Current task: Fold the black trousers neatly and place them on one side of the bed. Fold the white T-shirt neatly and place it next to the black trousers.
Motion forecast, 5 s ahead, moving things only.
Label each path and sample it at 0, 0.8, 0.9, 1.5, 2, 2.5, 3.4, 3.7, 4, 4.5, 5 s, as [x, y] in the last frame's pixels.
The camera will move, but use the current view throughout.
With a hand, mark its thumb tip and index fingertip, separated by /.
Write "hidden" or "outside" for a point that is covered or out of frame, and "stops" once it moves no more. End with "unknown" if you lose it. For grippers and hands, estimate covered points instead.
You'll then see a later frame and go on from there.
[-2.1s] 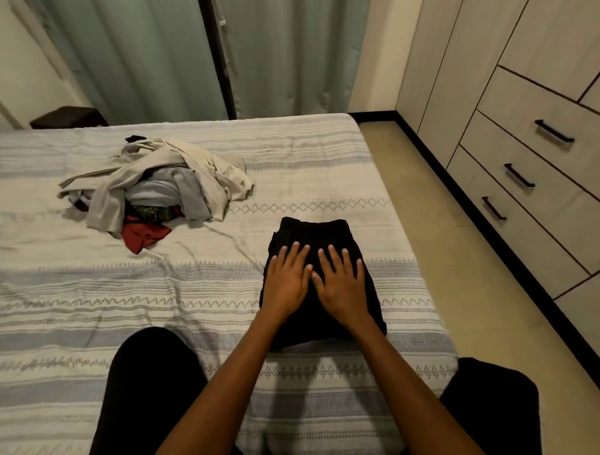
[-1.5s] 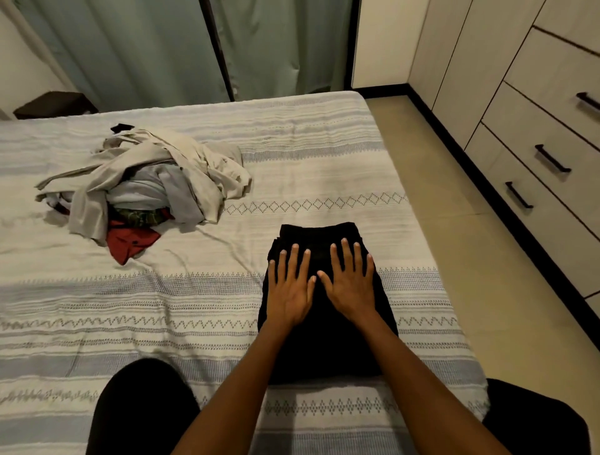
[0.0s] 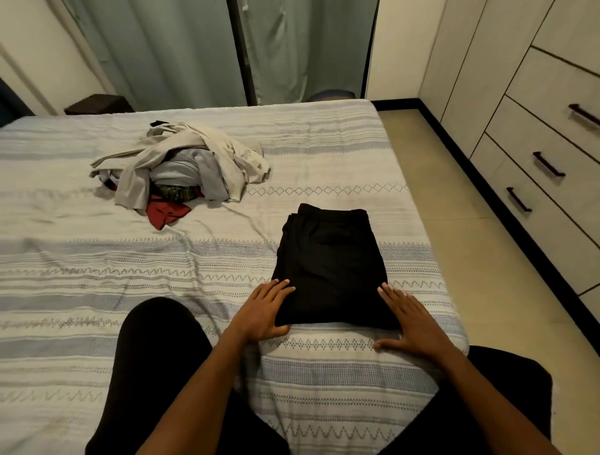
black trousers: [332, 268] [328, 240] [329, 243] [322, 232] [322, 232] [326, 239] [94, 259] [111, 267] stops
left hand: [290, 325]/[292, 286] [281, 216]/[283, 221] [287, 214]/[286, 222] [295, 208]/[286, 201] [312, 230]/[308, 215] [301, 231]/[288, 240] [79, 288]/[24, 301] [106, 279]/[81, 278] [114, 251]/[100, 250] [164, 186]/[154, 181] [180, 170]/[187, 168]
right hand: [374, 342]/[381, 288] [365, 223]/[366, 242] [364, 224]/[368, 246] [324, 229]/[331, 215] [325, 229]/[337, 214] [349, 239]/[373, 242] [132, 225]/[124, 207] [125, 249]/[125, 232] [144, 222]/[141, 206] [206, 146]/[208, 137] [226, 133]/[223, 143]

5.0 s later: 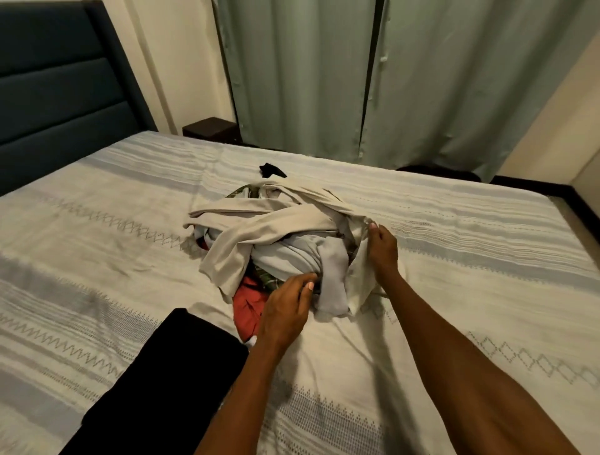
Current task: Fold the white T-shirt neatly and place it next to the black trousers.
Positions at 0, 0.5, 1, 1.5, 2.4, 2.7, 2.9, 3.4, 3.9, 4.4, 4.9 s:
white T-shirt with blue print: [361, 244] [448, 360] outside outside outside outside outside outside outside hidden hidden
left hand: [308, 283]/[315, 276] [410, 413]/[407, 392] outside outside outside outside outside outside outside unknown
right hand: [373, 227]/[363, 238] [541, 425]/[509, 425] outside outside outside outside outside outside unknown

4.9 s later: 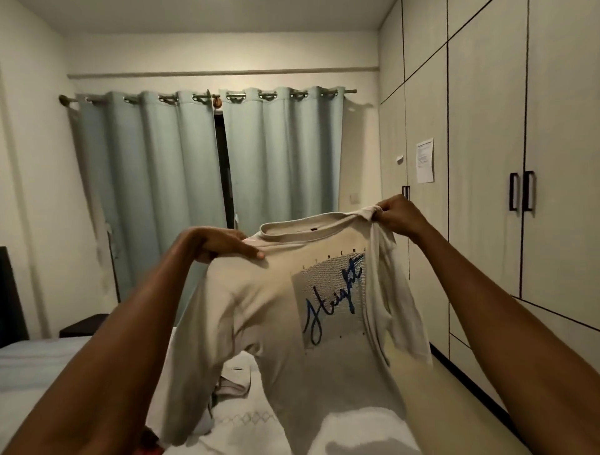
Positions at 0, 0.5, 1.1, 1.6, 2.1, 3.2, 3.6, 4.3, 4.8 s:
white T-shirt with blue print: [314, 324] [316, 349] [292, 340] [286, 287] [305, 374] outside outside outside outside
left hand: [265, 260]/[258, 266] [235, 269]/[233, 281] [223, 287]/[219, 293] [220, 267]/[224, 267] [238, 408]/[232, 407] outside outside outside outside
right hand: [371, 217]/[371, 225] [360, 242]/[365, 261] [337, 270]/[342, 271] [333, 237]/[335, 238] [379, 379]/[379, 381] outside outside outside outside

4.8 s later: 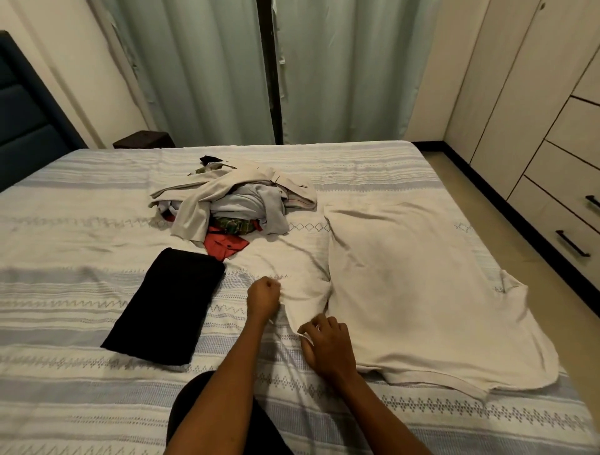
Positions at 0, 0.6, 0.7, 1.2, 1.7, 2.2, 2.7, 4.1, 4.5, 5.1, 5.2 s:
white T-shirt with blue print: [412, 293] [412, 295] [414, 293] [414, 293] [414, 293] [386, 288] [389, 282] [396, 287] [396, 287] [389, 291] [390, 293]
left hand: [276, 287]/[278, 291] [248, 324]/[249, 318] [269, 318]/[263, 300] [316, 331]/[293, 296] [402, 317]/[377, 297] [522, 305]/[508, 288] [538, 286]/[530, 287] [366, 284]/[340, 273] [341, 243]/[335, 236] [337, 205]/[330, 203] [336, 205]/[328, 205]
right hand: [304, 342]/[304, 338] [300, 349]/[293, 346] [313, 342]/[307, 327] [347, 335]/[350, 308] [494, 327]/[499, 311] [561, 344]/[544, 357] [555, 327]/[554, 329] [401, 311]/[403, 309] [371, 243]/[374, 237] [425, 202]/[428, 200] [430, 201]/[434, 199]

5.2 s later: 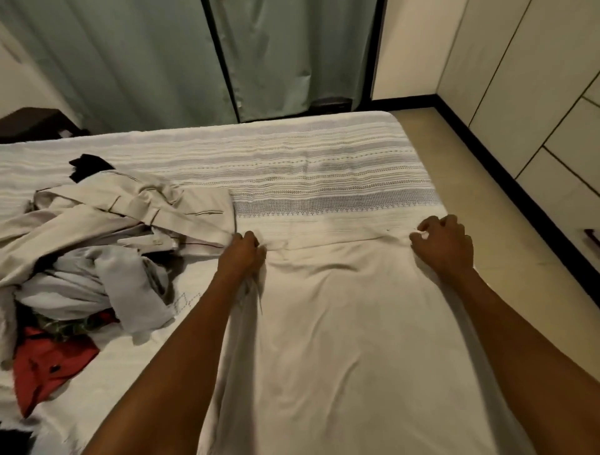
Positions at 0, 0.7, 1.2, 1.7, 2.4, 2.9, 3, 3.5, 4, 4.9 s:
white T-shirt with blue print: [356, 366] [353, 356] [345, 369] [345, 369] [372, 344] [392, 367] [403, 369] [385, 368] [379, 365] [409, 411]
left hand: [263, 248]/[252, 246] [259, 230]/[253, 227] [279, 289]/[265, 286] [225, 423]/[208, 379] [241, 356]/[227, 370] [284, 365]/[282, 358] [323, 377]/[321, 366] [349, 399]/[344, 380] [342, 362]/[340, 363] outside
right hand: [416, 237]/[423, 230] [439, 234]/[429, 224] [394, 283]/[405, 264] [381, 351]/[402, 320] [237, 272]/[266, 262] [302, 252]/[302, 262] [322, 252]/[318, 260] [346, 270]/[335, 249] [340, 243]/[328, 234] outside/[260, 440]

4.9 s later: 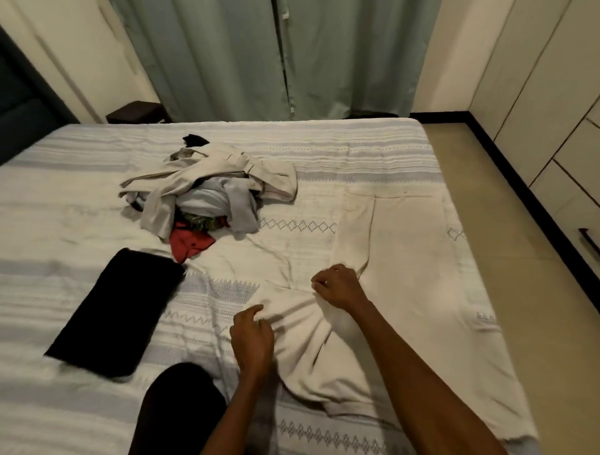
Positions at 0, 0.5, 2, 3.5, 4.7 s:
left hand: [261, 323]/[261, 311] [273, 334]/[273, 340] [336, 360]/[337, 353] [355, 367]/[352, 337] [438, 222]/[433, 222]
right hand: [314, 281]/[313, 283] [294, 303]/[298, 302] [402, 354]/[401, 339] [377, 371]/[389, 343] [456, 263]/[460, 264]

